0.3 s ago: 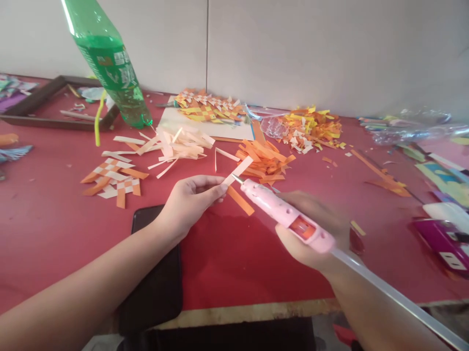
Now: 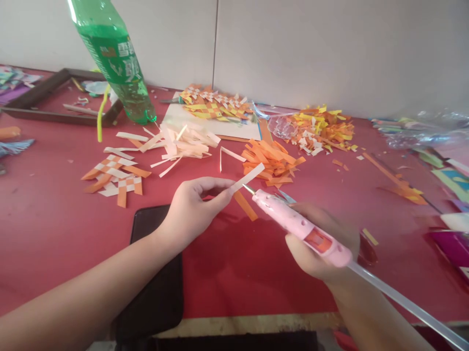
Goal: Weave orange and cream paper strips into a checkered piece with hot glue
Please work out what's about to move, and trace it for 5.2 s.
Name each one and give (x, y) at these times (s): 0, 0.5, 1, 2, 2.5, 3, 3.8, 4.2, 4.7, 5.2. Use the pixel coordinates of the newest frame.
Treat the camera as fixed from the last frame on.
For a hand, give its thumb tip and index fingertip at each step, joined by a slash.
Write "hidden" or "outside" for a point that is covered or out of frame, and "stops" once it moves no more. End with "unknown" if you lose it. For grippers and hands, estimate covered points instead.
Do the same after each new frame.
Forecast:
cream paper strip with orange strip attached: (236, 187) (242, 187) (241, 188) (241, 188) (240, 188) (235, 183) (235, 184) (236, 185) (251, 205) (255, 212)
pink hot glue gun: (302, 227) (297, 224) (297, 224) (294, 224) (295, 224) (343, 204) (356, 207) stops
orange paper strip: hidden hidden hidden hidden hidden hidden (290, 180) (305, 198) (304, 214) (283, 234)
left hand: (236, 189)/(234, 188) (238, 192)/(238, 190) (239, 192)/(239, 191) (235, 193)/(237, 191) (236, 193)/(237, 191) (232, 186)/(232, 182) (233, 186)/(234, 181) (236, 186)/(236, 184) (246, 204)/(249, 204) (253, 212)/(257, 210)
right hand: (292, 226)/(285, 218) (295, 225)/(297, 233) (295, 226)/(305, 239) (296, 225)/(313, 242) (294, 224)/(317, 244) (357, 210)/(343, 198) (296, 179)/(284, 176) (309, 183)/(299, 180) (301, 196)/(298, 192) (284, 215)/(274, 219)

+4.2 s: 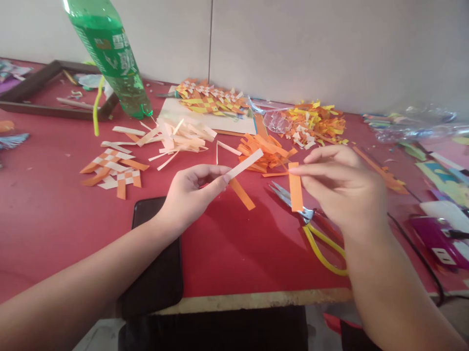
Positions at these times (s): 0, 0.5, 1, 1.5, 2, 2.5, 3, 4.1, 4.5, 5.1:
cream paper strip with orange strip attached: (232, 175) (246, 194) (249, 200) stops
orange paper strip: (295, 187) (294, 201) (275, 219) (265, 223) (259, 219) (261, 215) (260, 217) (264, 219) (259, 213) (255, 210)
left hand: (232, 177)/(231, 176) (241, 193)/(244, 194) (247, 201)/(252, 199) (250, 203)/(252, 200) (251, 200)/(251, 197) (252, 201)/(250, 200) (253, 202)/(250, 200) (256, 202)/(249, 202) (256, 201)/(252, 200) (253, 200)/(248, 207)
right hand: (299, 173)/(290, 171) (292, 185)/(288, 181) (275, 203)/(265, 205) (268, 208)/(255, 209) (269, 209)/(254, 210) (259, 198)/(270, 175) (259, 202)/(272, 174) (256, 207)/(252, 203) (255, 207)/(254, 209) (253, 210)/(253, 216)

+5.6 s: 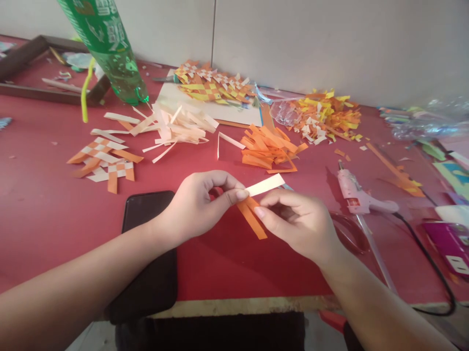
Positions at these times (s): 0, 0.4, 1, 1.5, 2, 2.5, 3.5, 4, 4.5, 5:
cream paper strip with orange strip attached: (247, 194) (258, 189) (244, 186) (240, 189) (230, 175) (226, 172) stops
pink hot glue gun: (358, 197) (358, 197) (358, 197) (358, 197) (358, 197) (403, 174) (295, 233) (297, 233) (296, 232) (293, 234)
orange paper strip: (254, 207) (267, 200) (271, 188) (267, 191) (256, 174) (251, 165) (260, 171) stops
left hand: (248, 191)/(242, 200) (257, 192)/(248, 168) (251, 192)/(232, 172) (252, 193)/(239, 191) (241, 178)/(236, 182) (236, 176)/(232, 178) (241, 179)/(238, 181) stops
right hand: (256, 208)/(261, 218) (269, 199)/(268, 196) (286, 192)/(291, 167) (274, 187)/(289, 167) (381, 205)/(367, 190) (384, 193)/(399, 173) (303, 234)/(300, 239) (304, 231)/(305, 240) (302, 231)/(306, 242) (302, 232)/(308, 248)

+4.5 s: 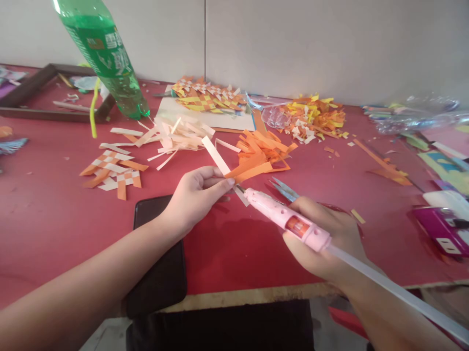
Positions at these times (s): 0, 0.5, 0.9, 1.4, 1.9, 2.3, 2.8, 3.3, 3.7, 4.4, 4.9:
pink hot glue gun: (288, 219) (285, 221) (287, 220) (286, 221) (287, 221) (291, 222) (290, 220) (327, 194) (350, 184) (348, 177) (348, 177)
orange paper strip: (254, 171) (253, 173) (253, 173) (253, 174) (253, 175) (254, 175) (255, 177) (249, 172) (245, 168) stops
left hand: (238, 178)/(235, 181) (237, 179)/(234, 182) (237, 178)/(234, 182) (239, 180)/(234, 185) (238, 180)/(235, 184) (239, 181)/(235, 182) (239, 182)/(236, 183) (236, 178)/(231, 181) (231, 175)/(225, 178) stops
right hand: (296, 221)/(300, 230) (296, 222)/(302, 235) (298, 224)/(303, 233) (296, 223)/(303, 233) (297, 225)/(305, 235) (298, 223)/(298, 227) (301, 223)/(302, 229) (330, 205)/(329, 188) (367, 180)/(352, 173) (300, 178)/(295, 176) (294, 173)/(279, 169)

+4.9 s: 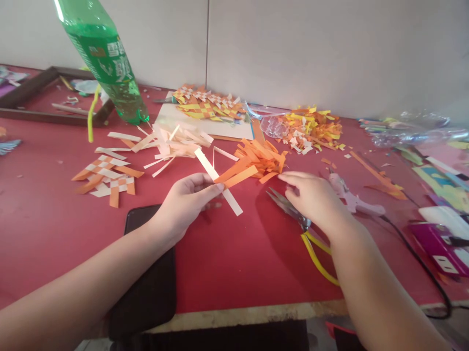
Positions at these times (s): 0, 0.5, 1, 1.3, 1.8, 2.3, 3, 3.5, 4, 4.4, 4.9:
cream paper strip with orange strip attached: (218, 181) (218, 183) (235, 196) (233, 195) (220, 181) (227, 187) (235, 196) (236, 197) (238, 199) (238, 199) (233, 193)
orange paper strip: (240, 176) (238, 177) (258, 192) (257, 187) (239, 171) (248, 185) (252, 195) (252, 197) (254, 196) (256, 195) (257, 193)
orange paper strip: (271, 175) (274, 165) (252, 211) (253, 210) (289, 197) (269, 191) (269, 206) (269, 208) (269, 208) (271, 207) (266, 195)
left hand: (228, 184)/(222, 188) (225, 183)/(221, 187) (239, 196)/(235, 197) (239, 194)/(234, 194) (224, 183)/(220, 185) (233, 191)/(227, 189) (246, 204)/(231, 200) (246, 208)/(232, 199) (247, 216)/(234, 202) (248, 216)/(236, 200) (246, 205)/(236, 191)
right hand: (291, 184)/(276, 179) (281, 189)/(279, 192) (257, 231)/(259, 234) (255, 227)/(250, 225) (279, 198)/(279, 195) (262, 201)/(266, 197) (251, 211)/(246, 212) (249, 214)/(246, 215) (251, 214)/(248, 213) (251, 214)/(256, 212) (259, 201)/(279, 196)

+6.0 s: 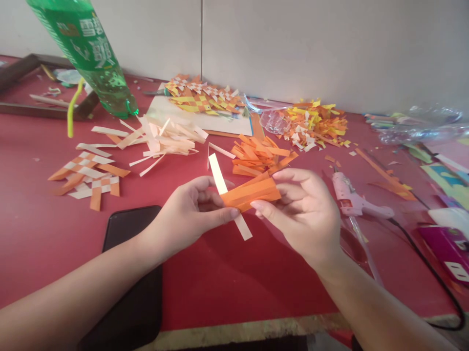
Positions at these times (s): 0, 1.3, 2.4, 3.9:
cream paper strip with orange strip attached: (228, 198) (228, 198) (241, 230) (234, 221)
orange paper strip: (251, 192) (253, 197) (262, 241) (250, 236)
orange paper strip: (259, 200) (260, 203) (264, 234) (261, 236)
left hand: (245, 209)/(231, 196) (243, 212)/(231, 191) (248, 230)/(242, 195) (238, 217)/(231, 201)
right hand: (255, 202)/(275, 181) (256, 203)/(247, 201) (268, 228)/(269, 214) (248, 205)/(252, 205)

